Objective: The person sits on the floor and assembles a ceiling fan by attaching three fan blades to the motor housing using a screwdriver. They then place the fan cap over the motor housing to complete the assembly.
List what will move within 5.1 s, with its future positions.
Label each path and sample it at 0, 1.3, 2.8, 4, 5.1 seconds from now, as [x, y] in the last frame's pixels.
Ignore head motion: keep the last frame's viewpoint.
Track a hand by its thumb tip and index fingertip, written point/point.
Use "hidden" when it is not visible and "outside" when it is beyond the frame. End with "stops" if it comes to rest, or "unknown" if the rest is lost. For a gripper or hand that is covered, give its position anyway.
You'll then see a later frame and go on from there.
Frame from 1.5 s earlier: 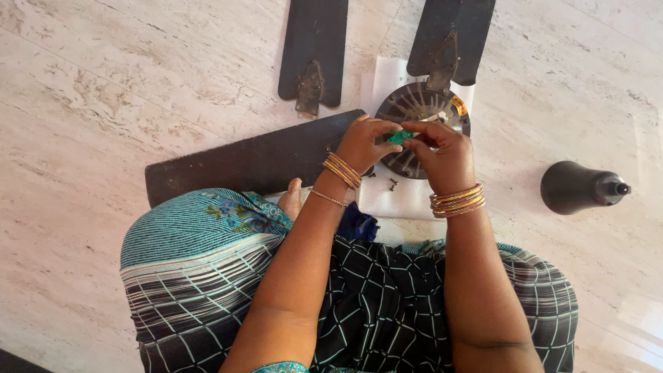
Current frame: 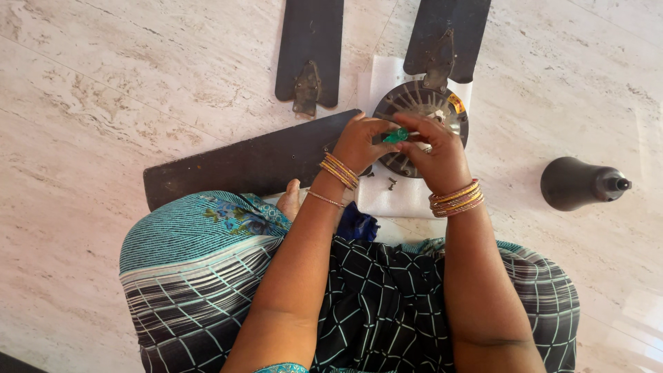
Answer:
right hand: [397, 146]/[396, 120] [395, 139]/[397, 123] [405, 142]/[398, 123] [402, 144]/[391, 130] [385, 138]/[399, 129]

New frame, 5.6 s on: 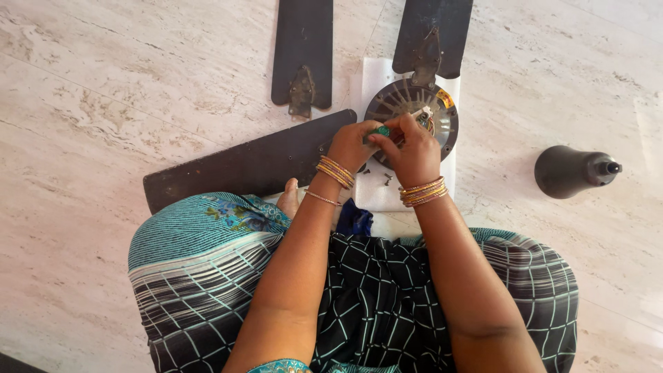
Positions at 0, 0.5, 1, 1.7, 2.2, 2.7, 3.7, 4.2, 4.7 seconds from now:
green-handled screwdriver: [379, 132] [350, 159] [339, 206] [363, 177] [363, 177] [366, 181] [388, 199] [388, 185] [381, 173]
dark fan blade: [252, 168] [252, 168] [252, 168] [252, 168] [252, 168] [252, 168] [252, 168] [264, 159] [270, 160]
left hand: [386, 141]/[385, 130] [361, 176]/[360, 156] [353, 219]/[352, 200] [376, 185]/[366, 170] [374, 185]/[365, 174] [373, 190]/[366, 175] [384, 213]/[383, 195] [343, 147]/[320, 108] [341, 147]/[311, 109]
right hand: [372, 137]/[389, 129] [420, 199]/[426, 183] [387, 203]/[389, 191] [384, 180]/[376, 170] [384, 181]/[378, 176] [382, 180]/[377, 181] [391, 200]/[390, 188] [401, 174]/[401, 173] [403, 165]/[417, 162]

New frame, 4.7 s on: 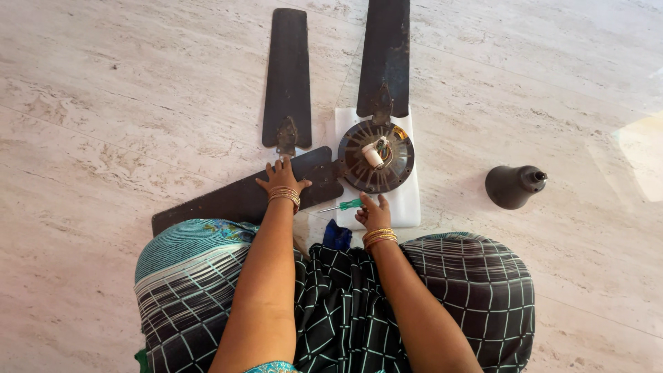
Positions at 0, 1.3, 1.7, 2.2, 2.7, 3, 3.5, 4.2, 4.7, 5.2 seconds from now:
green-handled screwdriver: [347, 205] [352, 198] [353, 198] [352, 197] [347, 195] [347, 182] [316, 140] [317, 141] [317, 144] [332, 151]
dark fan blade: [250, 197] [251, 202] [254, 201] [258, 200] [249, 205] [244, 211] stops
left hand: [311, 185]/[285, 158] [312, 187]/[287, 162] [313, 187]/[288, 164] [315, 186]/[289, 165] [317, 183]/[290, 159] [344, 188]/[343, 173] [323, 150]/[313, 143] [324, 149]/[316, 144] [324, 151]/[316, 145] [338, 159]/[333, 148]
right hand: [362, 195]/[378, 195] [367, 194]/[378, 192] [367, 193]/[375, 190] [369, 193]/[375, 192] [356, 194]/[360, 190] [354, 184]/[359, 174] [341, 172]/[337, 162] [336, 174]/[334, 170] [340, 178]/[340, 165] [338, 155]/[342, 138]

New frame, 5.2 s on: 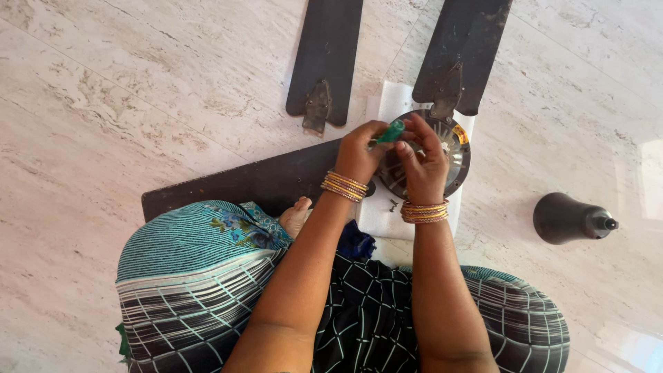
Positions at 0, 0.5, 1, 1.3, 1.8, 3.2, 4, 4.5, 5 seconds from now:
green-handled screwdriver: [388, 134] [395, 145] stops
left hand: [390, 143]/[388, 127] [368, 161]/[367, 148] [373, 160]/[375, 154] [375, 159]/[376, 154] [375, 159]/[376, 153] [383, 160]/[379, 155] [394, 151]/[392, 136] [397, 155]/[397, 143] [398, 155]/[400, 138]

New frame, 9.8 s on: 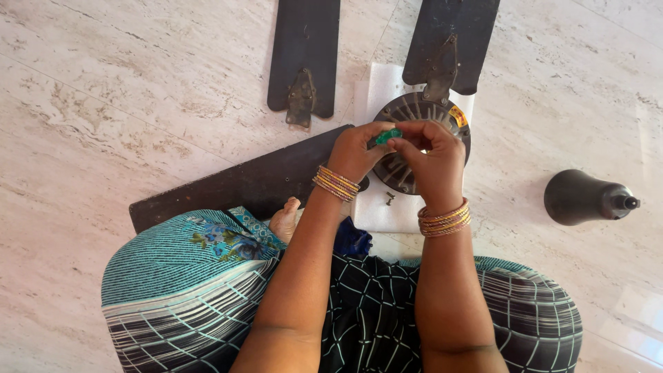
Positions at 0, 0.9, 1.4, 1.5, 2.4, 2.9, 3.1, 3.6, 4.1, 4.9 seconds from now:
green-handled screwdriver: [386, 136] [387, 137] [388, 135] [387, 135] [386, 134] [387, 131] [388, 131] [453, 141] [481, 149] [376, 212]
dark fan blade: [305, 54] [305, 54] [305, 54] [305, 54] [305, 54] [305, 54] [305, 54] [309, 56] [309, 60] [300, 98]
left hand: [394, 147]/[395, 126] [393, 146]/[393, 127] [391, 146]/[391, 125] [389, 146]/[389, 124] [385, 144]/[387, 126] [381, 143]/[386, 126] [381, 142]/[386, 126] [314, 112]/[287, 100] [303, 115]/[293, 115] [315, 165]/[308, 164]
right hand: [391, 140]/[398, 124] [389, 139]/[393, 125] [382, 142]/[390, 127] [379, 140]/[388, 126] [383, 145]/[389, 115] [376, 136]/[394, 131] [376, 135]/[396, 126] [480, 121]/[472, 106] [481, 117]/[482, 108] [377, 170]/[361, 171]

